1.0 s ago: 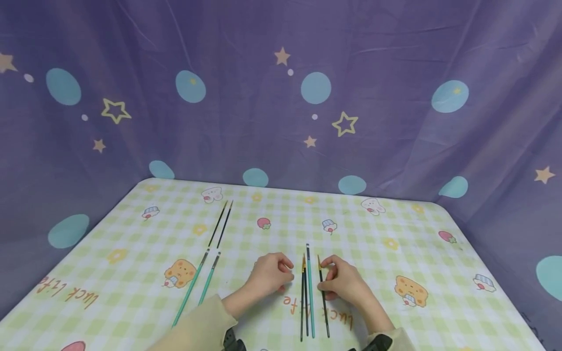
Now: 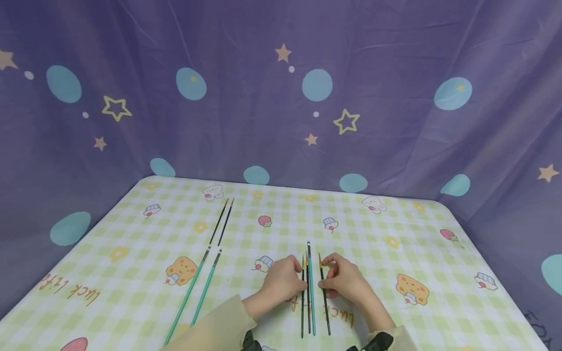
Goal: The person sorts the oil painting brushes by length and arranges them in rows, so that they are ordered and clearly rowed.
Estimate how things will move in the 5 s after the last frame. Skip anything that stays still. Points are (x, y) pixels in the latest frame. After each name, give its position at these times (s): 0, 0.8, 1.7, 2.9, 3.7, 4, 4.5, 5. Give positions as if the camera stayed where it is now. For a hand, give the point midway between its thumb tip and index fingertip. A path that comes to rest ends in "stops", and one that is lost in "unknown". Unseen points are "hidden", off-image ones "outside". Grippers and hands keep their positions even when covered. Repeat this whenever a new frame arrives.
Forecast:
short black paintbrush: (303, 295) (291, 290) (275, 274) (247, 239) (238, 223) (237, 222) (234, 223) (233, 224)
left hand: (294, 278) (291, 275) (275, 257) (246, 222) (235, 210) (232, 210) stops

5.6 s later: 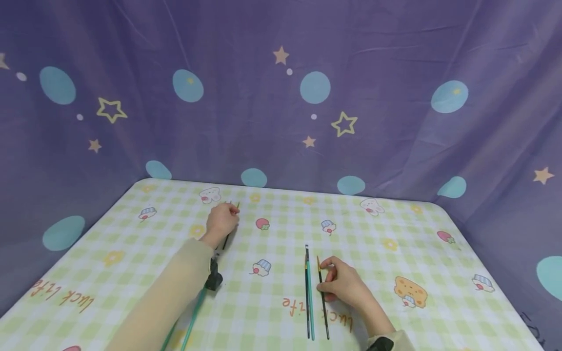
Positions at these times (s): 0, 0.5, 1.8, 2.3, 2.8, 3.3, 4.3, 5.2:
short black paintbrush: (307, 296) (307, 296) (307, 296) (306, 297) (306, 296) (304, 297) (294, 288) (303, 266)
left hand: (231, 214) (250, 228) (300, 274) (298, 275) (301, 275) (298, 274) (295, 268) (291, 259)

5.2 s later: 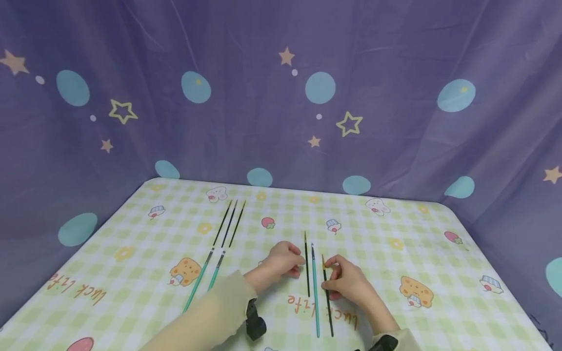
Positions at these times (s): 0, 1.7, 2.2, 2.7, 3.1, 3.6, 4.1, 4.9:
short black paintbrush: (307, 264) (291, 257) (269, 243) (253, 228) (245, 224) stops
left hand: (296, 257) (288, 247) (266, 231) (250, 218) (241, 215) (238, 218) (238, 220) (240, 223)

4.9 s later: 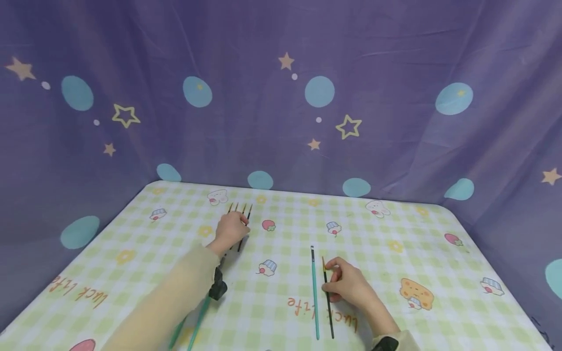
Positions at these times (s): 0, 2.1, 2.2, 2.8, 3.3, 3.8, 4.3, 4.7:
long teal paintbrush: (315, 292) (314, 291) (313, 291) (305, 290) (297, 289) (283, 291) (257, 294) (237, 297)
left hand: (241, 225) (308, 267) (308, 267) (306, 266) (301, 267) (285, 265) (261, 266) (241, 269)

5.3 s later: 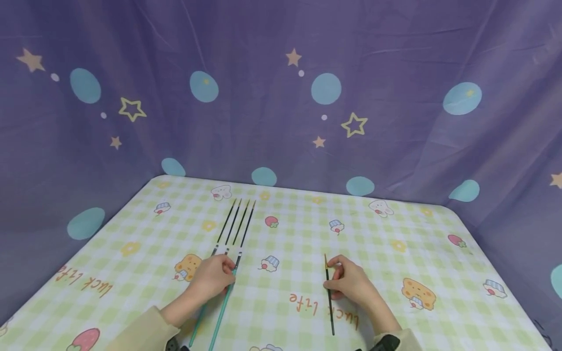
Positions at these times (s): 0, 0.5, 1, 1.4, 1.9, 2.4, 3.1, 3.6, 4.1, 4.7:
short black paintbrush: (329, 294) (329, 294) (329, 295) (327, 292) (295, 265) (269, 239) (259, 225) stops
right hand: (319, 274) (318, 275) (318, 276) (317, 273) (289, 248) (266, 221) (256, 212) (254, 215) (252, 215) (260, 212)

